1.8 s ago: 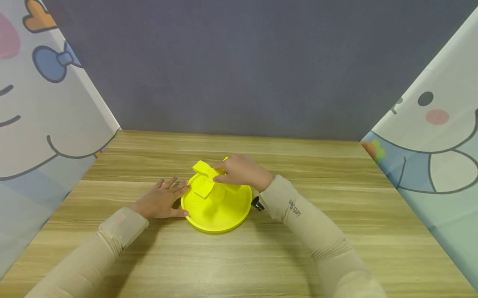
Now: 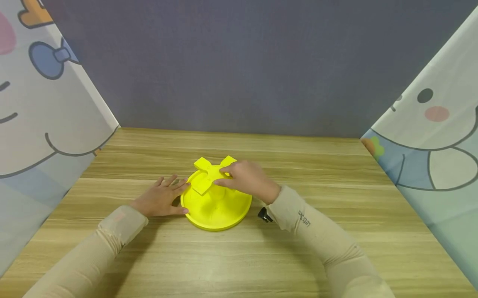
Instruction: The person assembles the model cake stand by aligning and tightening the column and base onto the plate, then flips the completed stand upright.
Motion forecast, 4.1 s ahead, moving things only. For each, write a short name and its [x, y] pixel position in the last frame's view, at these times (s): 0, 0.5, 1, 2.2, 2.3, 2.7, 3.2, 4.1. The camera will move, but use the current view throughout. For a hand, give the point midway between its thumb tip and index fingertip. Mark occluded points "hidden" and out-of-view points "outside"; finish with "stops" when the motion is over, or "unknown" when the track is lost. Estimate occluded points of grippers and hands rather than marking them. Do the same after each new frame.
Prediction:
right hand: [215, 180] [217, 170] [219, 173] [219, 172] [220, 172] [234, 161] [248, 154] [249, 174]

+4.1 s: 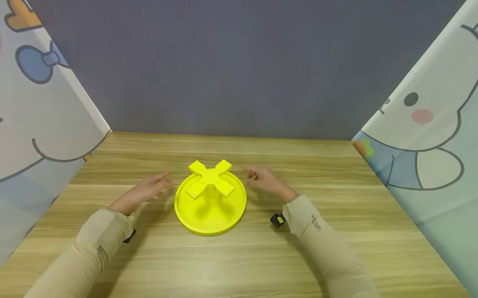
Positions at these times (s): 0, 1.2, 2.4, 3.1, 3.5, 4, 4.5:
yellow round plate: [211, 206] [210, 207] [211, 205] [210, 201] [210, 196] [215, 190] [212, 192]
yellow cross-shaped base with column: [211, 176] [210, 177] [208, 170] [204, 166] [208, 156] [209, 152] [209, 152]
left hand: [167, 178] [176, 199] [177, 200] [176, 201] [175, 194] stops
right hand: [242, 177] [237, 193] [237, 195] [239, 187] [241, 182] [248, 184] [246, 190]

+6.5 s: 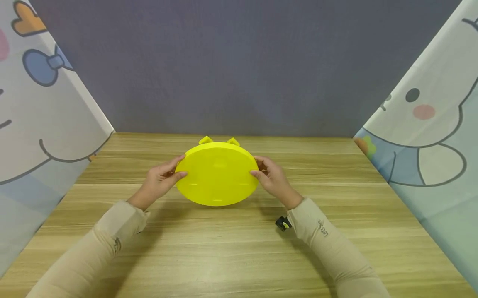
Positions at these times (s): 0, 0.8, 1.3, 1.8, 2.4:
left hand: [182, 166] [184, 151] stops
right hand: [250, 167] [254, 158] [250, 152] [245, 148] [243, 150]

